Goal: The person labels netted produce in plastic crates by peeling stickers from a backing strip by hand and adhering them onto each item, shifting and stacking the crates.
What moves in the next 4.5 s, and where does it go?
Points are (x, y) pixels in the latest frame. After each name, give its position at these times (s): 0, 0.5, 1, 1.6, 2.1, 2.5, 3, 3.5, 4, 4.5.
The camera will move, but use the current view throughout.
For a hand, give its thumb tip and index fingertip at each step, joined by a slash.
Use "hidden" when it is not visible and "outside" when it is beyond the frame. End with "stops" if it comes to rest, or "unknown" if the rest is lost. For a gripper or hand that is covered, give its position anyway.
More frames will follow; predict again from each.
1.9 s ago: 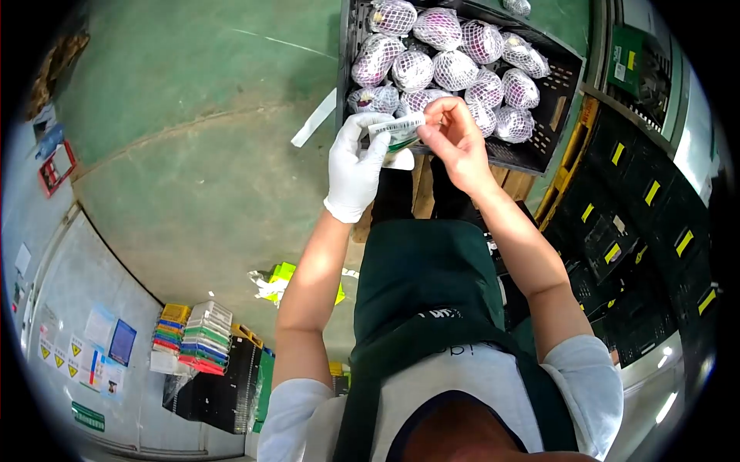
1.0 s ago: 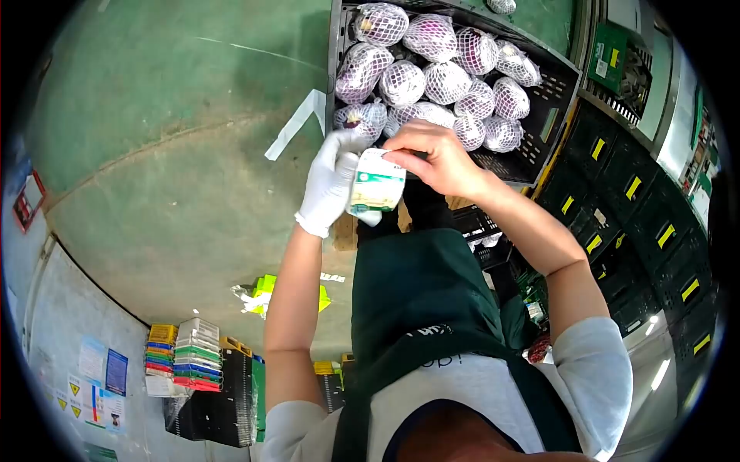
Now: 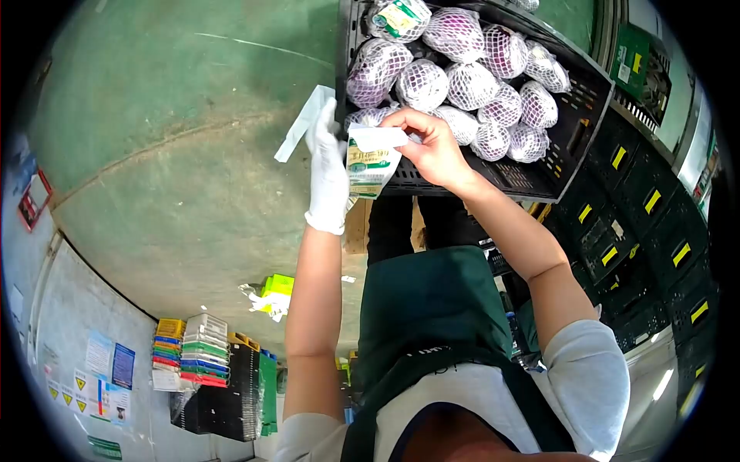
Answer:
long label backing strip: (365, 173) (358, 184) (378, 178) (428, 167) (464, 152) (504, 150) (524, 142) (517, 162) (533, 165) (536, 201)
green and white sticker: (372, 159) (375, 70) stops
green and white sticker: hidden hidden (376, 180) (469, 29) (462, 35) stops
green and white sticker: hidden hidden hidden (429, 144) (451, 140) (524, 61) (516, 55) stops
green and white sticker: hidden hidden hidden hidden hidden (511, 129) (527, 130) (559, 71) (573, 78) (573, 78)
green and white sticker: hidden hidden hidden hidden hidden hidden hidden (506, 153) (515, 157) (551, 106)
left hand: (337, 128)/(333, 103) (355, 183)/(351, 174) (372, 165)/(374, 153) (423, 154)/(420, 152) (458, 122)/(453, 121) (508, 135)/(503, 134) (527, 119)/(521, 125) (517, 147)/(513, 142) (537, 142)/(533, 136) (534, 188)/(530, 185)
right hand: (388, 141)/(382, 132) (384, 67)/(389, 63) (379, 105)/(382, 82) (477, 37)/(500, 22) (493, 125)/(487, 114) (535, 57)/(555, 49) (542, 127)/(535, 115) (560, 79)/(578, 82) (557, 149)/(546, 130) (562, 116)/(575, 109)

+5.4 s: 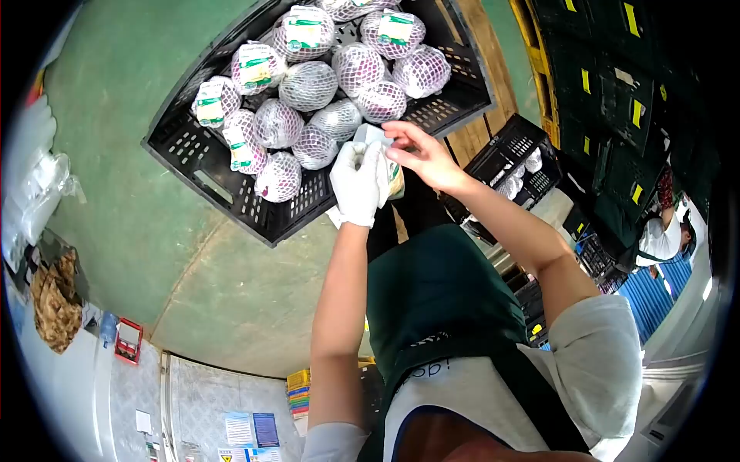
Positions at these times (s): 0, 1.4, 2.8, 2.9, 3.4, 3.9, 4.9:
long label backing strip: (379, 162) (314, 278) (335, 223) (301, 205) (310, 216) (275, 275) (278, 204)
green and white sticker: (390, 173) (425, 73) (427, 79) stops
green and white sticker: hidden hidden (341, 223) (317, 182) (301, 97) stops
left hand: (377, 146)/(373, 152) (330, 323)/(328, 314) (329, 209)/(319, 201) (319, 196)/(294, 181) (306, 220)/(302, 210) (271, 224)/(274, 222) (307, 220)/(309, 217)
right hand: (389, 156)/(385, 131) (420, 92)/(425, 59) (339, 210)/(336, 203) (324, 189)/(320, 182) (304, 110)/(297, 89) (295, 245)/(290, 239) (299, 198)/(290, 193)

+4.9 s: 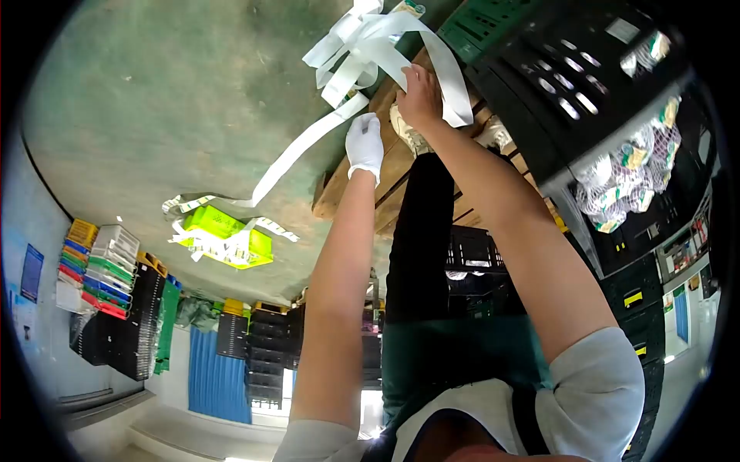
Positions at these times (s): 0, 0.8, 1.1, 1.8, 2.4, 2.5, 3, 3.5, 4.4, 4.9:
long label backing strip: (368, 52) (381, 42) (365, 22) (440, 196) (635, 428) (610, 425) outside outside (641, 415) (568, 326)
green and white sticker: hidden hidden hidden hidden hidden hidden hidden outside (610, 436) (654, 127)
left hand: (373, 118)/(372, 116) (368, 63)/(359, 58) (386, 39)/(373, 35) (484, 272)/(471, 237) (410, 369)/(423, 345) (339, 415)/(340, 391) outside/(204, 455) outside (619, 417)/(618, 417) (550, 373)/(553, 355)
right hand: (401, 87)/(404, 69) (412, 70)/(404, 67) (427, 1)/outside (474, 231)/(491, 185) unknown

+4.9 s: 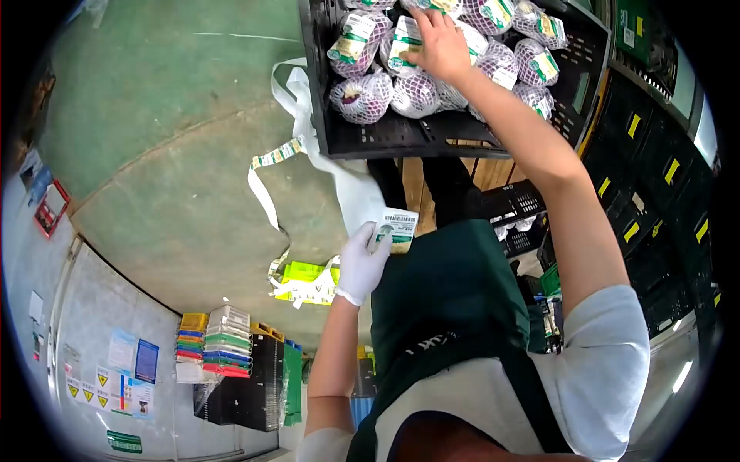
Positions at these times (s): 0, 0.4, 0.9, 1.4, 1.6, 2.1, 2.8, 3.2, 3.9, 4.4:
long label backing strip: (364, 206) (343, 199) (338, 179) (357, 176) (352, 180) (348, 192) (361, 160) (397, 195) (394, 186) (532, 219)
green and white sticker: (395, 230) (377, 217) (354, 185) (369, 189) (376, 197) (369, 106) (376, 98) (376, 98) (376, 98) hidden
green and white sticker: hidden hidden hidden hidden hidden hidden (366, 177) (411, 148) (425, 82) hidden
left hand: (389, 239)/(386, 228) (364, 213)/(360, 217) (349, 193)/(343, 182) (363, 192)/(361, 183) (362, 197)/(356, 191) (347, 191)/(343, 185) (337, 132)/(341, 130) (410, 185)/(399, 154) (396, 174)/(399, 170) (584, 181)/(574, 175)
right hand: (411, 54)/(414, 16) (381, 205)/(376, 195) (360, 197)/(359, 184) (383, 188)/(382, 183) (388, 195)/(387, 190) (373, 93)/(382, 84) (382, 160)/(375, 142) (427, 129)/(428, 128) (435, 94)/(448, 80) (457, 244)/(454, 245)

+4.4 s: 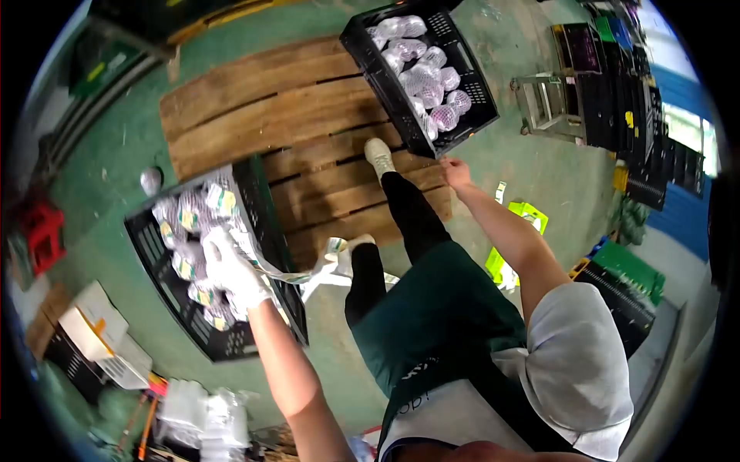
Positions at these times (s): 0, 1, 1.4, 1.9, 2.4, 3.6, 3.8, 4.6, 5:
long label backing strip: (289, 275) (356, 87) (267, 141) (360, 435) (361, 402) (469, 347) (436, 367) (389, 313) (373, 308)
black crate of netted produce: (421, 76) (423, 71) (374, 59) (254, 356) (267, 317) (241, 226) (237, 228) (229, 173) (223, 163)
left hand: (223, 229)/(231, 227) (369, 19)/(363, 19) (265, 122)/(250, 135) (331, 429)/(335, 425) (330, 410)/(338, 406) (385, 381)/(377, 372) (384, 382)/(376, 376) (347, 304)/(350, 296) (343, 297)/(347, 289)
right hand: (437, 161)/(440, 162) (469, 133)/(467, 140) (504, 96)/(513, 105) outside (145, 51)/(162, 26) (198, 10)/outside (208, 3)/outside outside outside

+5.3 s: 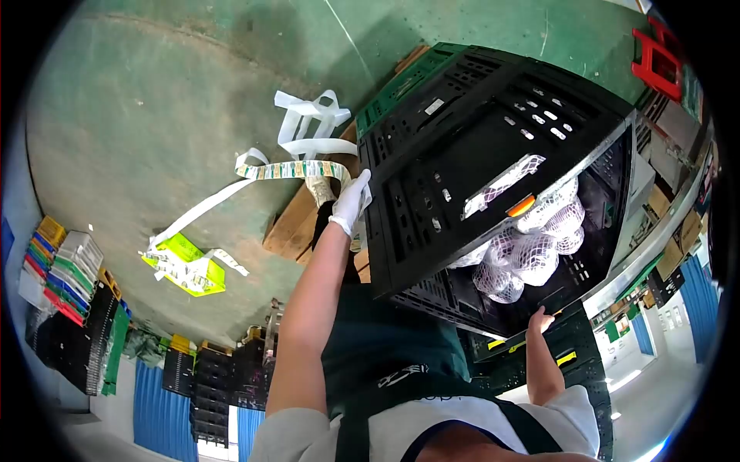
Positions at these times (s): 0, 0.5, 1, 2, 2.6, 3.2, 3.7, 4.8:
long label backing strip: (312, 170) (306, 179) (291, 168) (322, 138) (275, 289) (378, 409) (430, 376) (482, 313)
black crate of netted produce: (509, 208) (505, 206) (506, 196) (502, 218) stops
green and white sticker: hidden hidden hidden hidden hidden (368, 403) (521, 160) (514, 164)
green and white sticker: hidden hidden hidden hidden hidden hidden (432, 375) (525, 210)
left hand: (365, 166)/(371, 180) (364, 170)/(367, 178) (378, 118)/(373, 114) (400, 108)/(391, 106) (253, 266)/(273, 271) (381, 410)/(359, 401) (429, 387)/(431, 371) (493, 302)/(497, 285)
right hand: (542, 305)/(548, 316) (540, 304)/(555, 314) (402, 302)/(410, 288) (402, 309)/(400, 307) (324, 361)/(329, 345) (407, 425)/(409, 423) (526, 181)/(575, 163) (517, 214)/(543, 195)

